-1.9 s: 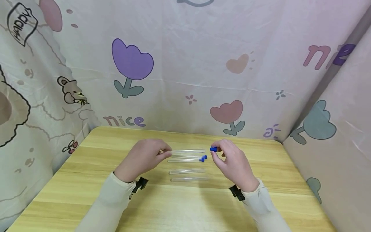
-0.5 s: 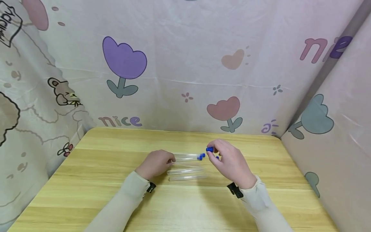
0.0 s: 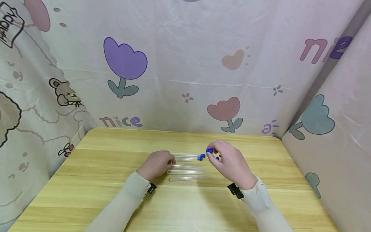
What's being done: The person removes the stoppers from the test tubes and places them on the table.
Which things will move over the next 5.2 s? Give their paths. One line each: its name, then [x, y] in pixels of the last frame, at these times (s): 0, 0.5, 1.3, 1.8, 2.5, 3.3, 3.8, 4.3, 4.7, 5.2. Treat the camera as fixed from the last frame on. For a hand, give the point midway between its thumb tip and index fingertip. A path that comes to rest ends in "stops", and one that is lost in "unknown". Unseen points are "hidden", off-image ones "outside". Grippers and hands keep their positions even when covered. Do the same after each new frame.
blue stopper: [209, 151] [208, 151] [210, 152] [213, 147] [213, 150] [215, 166] [216, 168] stops
left hand: [170, 167] [170, 168] [168, 165] [161, 152] [162, 153] [163, 156] [163, 156] [164, 154] [163, 151] [162, 151]
right hand: [205, 154] [203, 156] [204, 155] [208, 151] [209, 153] [212, 169] [213, 172] [210, 160] [204, 151] [208, 155]

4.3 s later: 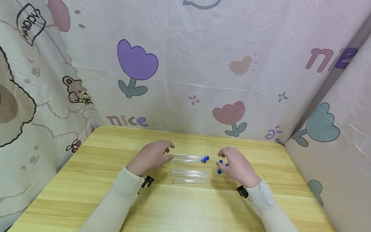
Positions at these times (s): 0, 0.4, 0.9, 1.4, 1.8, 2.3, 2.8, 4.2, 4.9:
clear test tube: [187, 160] [187, 160] [187, 160] [187, 160] [187, 160] [187, 160] [188, 162] [197, 144] [196, 146]
blue stopper: [204, 161] [204, 161] [204, 161] [204, 161] [204, 161] [204, 161] [204, 162] [219, 145] [217, 148]
left hand: [170, 154] [169, 151] [168, 151] [170, 152] [172, 157] [172, 162] [173, 165] [175, 144] [175, 148]
right hand: [215, 162] [210, 152] [214, 156] [216, 155] [218, 154] [217, 155] [216, 157] [214, 148] [212, 150]

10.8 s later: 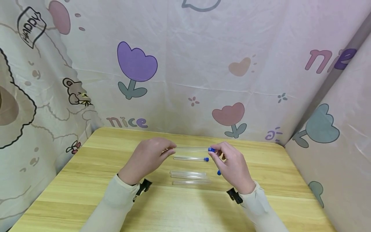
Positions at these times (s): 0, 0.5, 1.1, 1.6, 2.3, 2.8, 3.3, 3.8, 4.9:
clear test tube: [192, 150] [193, 150] [192, 150] [192, 150] [191, 151] [192, 150] [188, 150] [192, 159] [191, 168]
left hand: [171, 152] [171, 152] [171, 151] [170, 151] [170, 152] [170, 152] [169, 153] [174, 162] [175, 167]

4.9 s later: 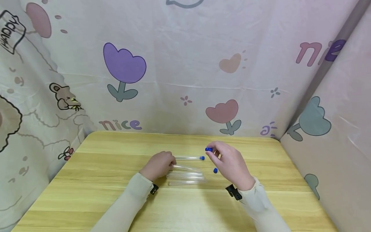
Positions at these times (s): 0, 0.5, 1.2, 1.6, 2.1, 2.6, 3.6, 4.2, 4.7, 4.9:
blue stopper: [209, 150] [209, 149] [208, 151] [210, 151] [211, 150] [222, 150] [223, 159] [221, 162] stops
left hand: [170, 168] [170, 169] [170, 170] [170, 152] [168, 152] [167, 154] [167, 156] [166, 153] stops
right hand: [204, 153] [203, 153] [202, 154] [205, 154] [207, 153] [218, 153] [220, 162] [211, 150] [207, 156] [208, 156]

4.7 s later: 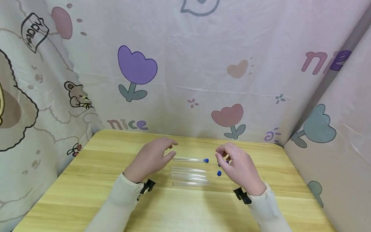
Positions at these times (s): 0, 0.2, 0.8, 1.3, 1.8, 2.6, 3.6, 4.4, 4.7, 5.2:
clear test tube: [189, 159] [189, 159] [189, 159] [189, 159] [189, 159] [190, 159] [191, 141] [196, 144] stops
blue stopper: [206, 160] [206, 160] [206, 160] [206, 160] [206, 160] [207, 160] [212, 140] [219, 146] stops
left hand: [172, 151] [172, 150] [172, 153] [174, 158] [174, 158] [173, 162] [167, 144] [171, 145] [170, 145] [173, 147]
right hand: [214, 156] [215, 157] [212, 160] [212, 165] [214, 162] [215, 162] [215, 149] stops

